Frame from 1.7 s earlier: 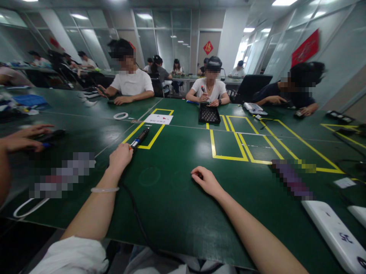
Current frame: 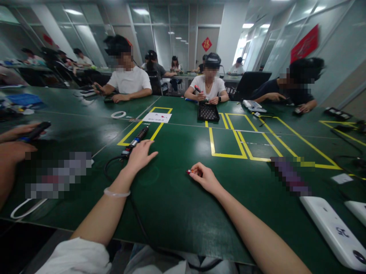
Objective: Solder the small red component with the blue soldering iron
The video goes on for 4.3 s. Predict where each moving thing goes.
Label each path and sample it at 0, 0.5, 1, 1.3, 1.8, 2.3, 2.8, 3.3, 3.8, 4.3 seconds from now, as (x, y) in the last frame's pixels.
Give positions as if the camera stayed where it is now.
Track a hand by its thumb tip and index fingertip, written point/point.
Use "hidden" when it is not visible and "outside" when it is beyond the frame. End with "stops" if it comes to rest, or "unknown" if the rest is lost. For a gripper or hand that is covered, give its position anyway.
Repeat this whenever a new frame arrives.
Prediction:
black and blue corded soldering tool: (136, 141) (142, 141) (182, 152) (193, 159) (193, 158) (181, 152) (139, 139) (133, 138) (134, 137) (132, 140)
left hand: (156, 154)/(154, 144) (142, 155)/(139, 147) (178, 169)/(178, 156) (187, 177)/(190, 161) (189, 177)/(190, 161) (177, 167)/(177, 154) (136, 152)/(133, 144) (132, 149)/(129, 149) (143, 146)/(142, 145) (188, 177)/(191, 171)

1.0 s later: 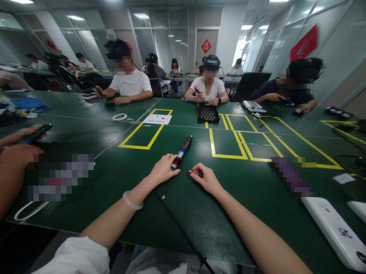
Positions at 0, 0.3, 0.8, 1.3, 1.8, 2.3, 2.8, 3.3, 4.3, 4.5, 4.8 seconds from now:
black and blue corded soldering tool: (182, 153) (193, 160) (193, 159) (181, 153) (140, 140) (134, 140) (135, 139) (133, 141) stops
left hand: (179, 170)/(178, 157) (188, 178)/(190, 163) (190, 178)/(190, 162) (178, 168)/(177, 155) (137, 153)/(134, 145) (133, 151)/(130, 150) (144, 147)/(143, 147) (188, 178)/(191, 172) (181, 167)/(181, 168) (150, 153)/(145, 145) (134, 155)/(128, 148)
right hand: (191, 175)/(193, 173) (192, 176)/(194, 174) (192, 174)/(192, 175) (194, 173)/(192, 174) (193, 174)/(192, 176) (193, 174)/(192, 176) (192, 174)/(193, 177) (188, 181)/(188, 179) (190, 177)/(190, 175) stops

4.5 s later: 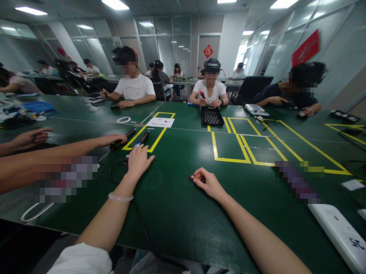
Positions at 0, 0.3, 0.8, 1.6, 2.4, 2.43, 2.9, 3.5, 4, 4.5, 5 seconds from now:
black and blue corded soldering tool: (140, 144) (138, 145) (146, 145) (196, 164) (194, 160) (191, 159) (150, 146) (143, 145) stops
small red component: (192, 177) (192, 177) (192, 178) (197, 177) hidden hidden hidden hidden (183, 168) (193, 177) (194, 176)
left hand: (154, 156)/(149, 148) (138, 158)/(132, 151) (148, 159)/(143, 151) (190, 183)/(193, 167) (188, 175)/(189, 161) (187, 174)/(187, 160) (148, 158)/(145, 149) (139, 154)/(136, 155) (182, 168)/(186, 165) (192, 180)/(195, 170) (192, 179)/(195, 175)

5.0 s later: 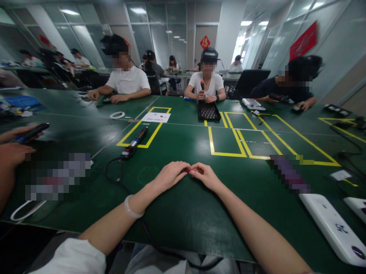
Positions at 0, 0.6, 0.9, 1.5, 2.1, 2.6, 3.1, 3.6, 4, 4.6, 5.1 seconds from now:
black and blue corded soldering tool: (135, 142) (135, 142) (135, 142) (135, 142) (178, 151) (190, 159) (190, 158) (175, 148) (140, 141) stops
left hand: (187, 174)/(190, 170) (188, 175)/(187, 176) (173, 159)/(173, 153) (135, 156)/(133, 146) (175, 169)/(176, 154) (184, 178)/(189, 162) (188, 175)/(189, 160) (170, 164)/(170, 151) (138, 153)/(135, 144) (157, 152)/(158, 149) (187, 175)/(192, 163)

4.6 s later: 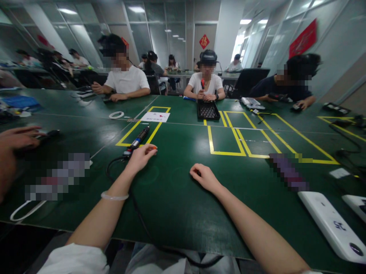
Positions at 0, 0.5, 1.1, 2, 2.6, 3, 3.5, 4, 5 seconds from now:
black and blue corded soldering tool: (137, 142) (137, 142) (137, 142) (137, 141) (166, 145) (188, 155) (190, 156) (191, 157) (143, 140)
left hand: (156, 151)/(157, 149) (186, 174)/(191, 162) (187, 172)/(187, 171) (137, 155)/(132, 146) (165, 162)/(162, 151) (184, 173)/(184, 159) (185, 175)/(187, 160) (190, 173)/(188, 160) (140, 153)/(137, 146)

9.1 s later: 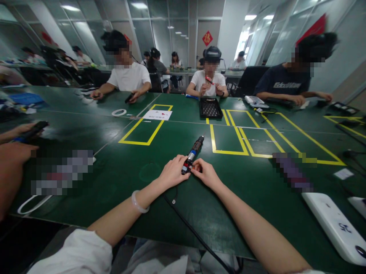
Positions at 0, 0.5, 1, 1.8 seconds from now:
black and blue corded soldering tool: (193, 155) (192, 153) (157, 140) (146, 138)
left hand: (189, 174)/(190, 158) (190, 169)/(189, 155) (154, 153)/(152, 142) (144, 147)/(142, 147)

